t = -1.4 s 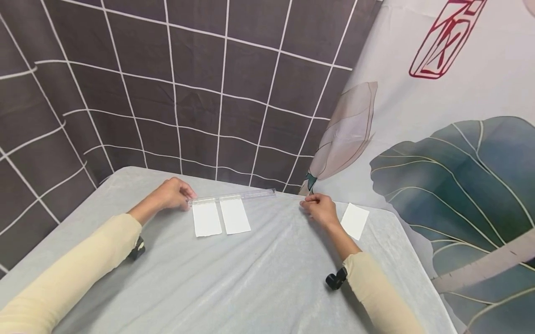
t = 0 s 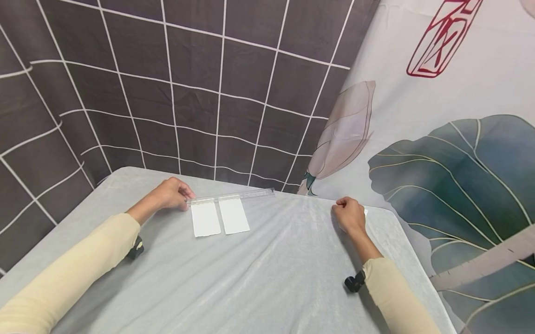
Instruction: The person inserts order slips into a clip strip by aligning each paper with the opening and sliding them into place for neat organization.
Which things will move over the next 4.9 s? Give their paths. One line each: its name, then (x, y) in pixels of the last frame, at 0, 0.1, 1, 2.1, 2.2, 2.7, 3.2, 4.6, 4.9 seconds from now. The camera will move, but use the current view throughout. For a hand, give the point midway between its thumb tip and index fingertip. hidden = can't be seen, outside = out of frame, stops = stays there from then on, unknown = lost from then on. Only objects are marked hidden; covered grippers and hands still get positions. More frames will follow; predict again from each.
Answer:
right hand: (341, 206) (343, 206) (357, 214) (361, 219) (362, 218) (364, 215) (366, 212) (358, 210) (356, 211)

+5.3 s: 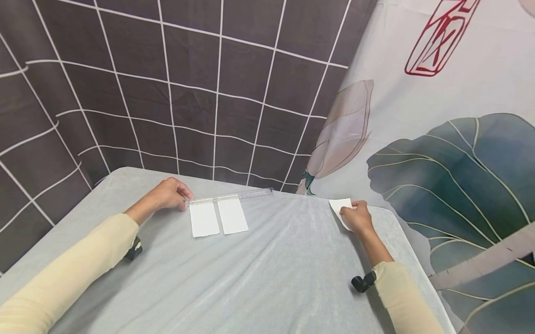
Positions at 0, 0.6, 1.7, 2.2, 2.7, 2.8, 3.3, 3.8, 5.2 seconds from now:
white order slip with curled corner: (343, 213) (341, 213) (334, 212) (331, 211) (326, 210) (325, 210) (321, 210) (317, 210) (308, 209)
right hand: (353, 209) (352, 209) (347, 208) (343, 207) (338, 207) (337, 207) (332, 206) (330, 205) (320, 203)

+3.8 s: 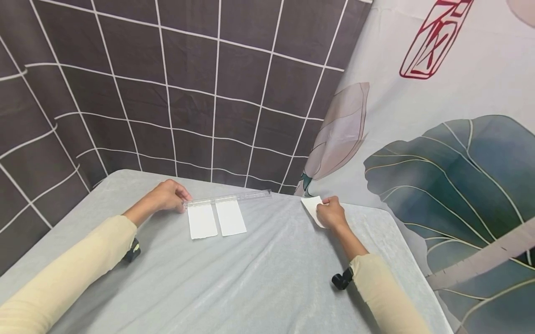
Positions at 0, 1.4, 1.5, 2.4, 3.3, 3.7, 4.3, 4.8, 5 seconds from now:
white order slip with curled corner: (315, 211) (305, 211) (304, 210) (295, 210) (286, 208) (283, 208) (279, 207) (275, 208) (274, 208)
right hand: (327, 206) (317, 204) (316, 204) (306, 202) (297, 201) (293, 201) (289, 202) (284, 202) (283, 202)

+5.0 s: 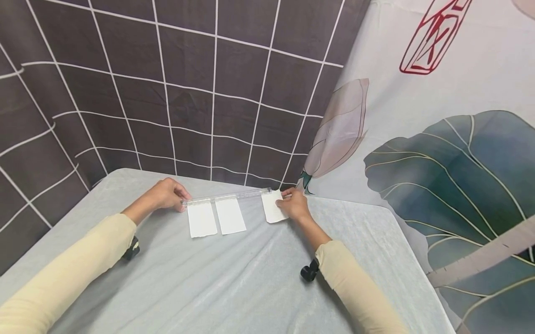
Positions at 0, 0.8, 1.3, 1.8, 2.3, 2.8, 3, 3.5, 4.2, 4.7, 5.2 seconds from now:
white order slip with curled corner: (274, 206) (267, 206) (264, 206) (261, 208) (258, 208) (257, 209) (258, 208) (258, 209) (258, 211) stops
right hand: (283, 200) (277, 201) (273, 201) (269, 201) (266, 201) (265, 199) (270, 196) (270, 189) (270, 192) (271, 191) (274, 192)

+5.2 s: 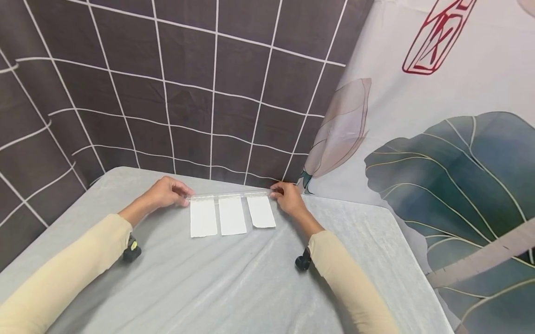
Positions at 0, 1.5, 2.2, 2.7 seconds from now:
clear plastic clip strip: (231, 195) (264, 195) stops
white order slip with curled corner: (261, 212) (291, 217) stops
white order slip: (203, 218) (236, 212) stops
white order slip: (232, 215) (262, 215) stops
left hand: (192, 200) (229, 194) stops
right hand: (274, 192) (308, 199) (311, 202) (311, 203)

